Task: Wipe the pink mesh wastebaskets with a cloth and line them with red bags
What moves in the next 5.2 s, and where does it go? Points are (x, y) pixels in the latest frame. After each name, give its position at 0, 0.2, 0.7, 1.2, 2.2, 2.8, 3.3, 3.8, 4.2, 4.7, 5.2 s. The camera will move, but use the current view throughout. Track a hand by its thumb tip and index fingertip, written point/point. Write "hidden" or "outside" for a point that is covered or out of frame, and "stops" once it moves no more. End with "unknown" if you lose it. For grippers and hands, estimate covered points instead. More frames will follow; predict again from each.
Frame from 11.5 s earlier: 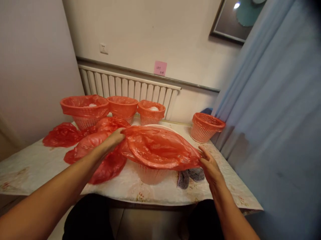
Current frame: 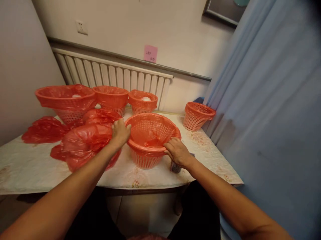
pink mesh wastebasket: (150, 143) (151, 140) (147, 142) (146, 144) (146, 143) (144, 144) (144, 143) (146, 144) (148, 142) (146, 143) (145, 143)
empty red plastic bag: (152, 133) (152, 129) (148, 134) (147, 135) (147, 133) (144, 135) (145, 135) (148, 136) (152, 135) (150, 136) (147, 135)
right hand: (164, 151)/(164, 148) (158, 150)/(162, 149) (157, 156)/(160, 152) (151, 157)/(155, 154) (143, 159)/(149, 156) (147, 159)/(152, 156) (146, 160)/(152, 157) (181, 147)/(182, 138) (175, 155)/(177, 149) (180, 153)/(181, 144) (164, 154)/(162, 151)

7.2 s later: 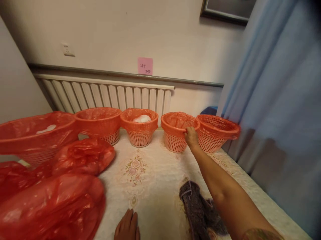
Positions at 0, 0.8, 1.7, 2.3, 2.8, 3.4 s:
pink mesh wastebasket with white waste: (139, 129) (136, 130) (135, 158) outside outside outside
red plastic bag with white waste: (139, 120) (138, 121) (136, 144) outside outside (153, 238)
left hand: (134, 226)/(137, 214) (132, 233)/(137, 216) (131, 235)/(136, 218) outside outside outside
right hand: (186, 132)/(185, 131) (145, 129)/(144, 120) (148, 150)/(147, 151) outside outside outside

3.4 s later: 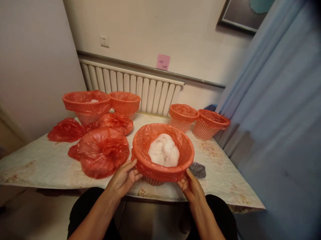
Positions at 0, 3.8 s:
pink mesh wastebasket with white waste: (162, 157) (164, 166)
right hand: (185, 167)/(182, 168) (187, 124)/(183, 122)

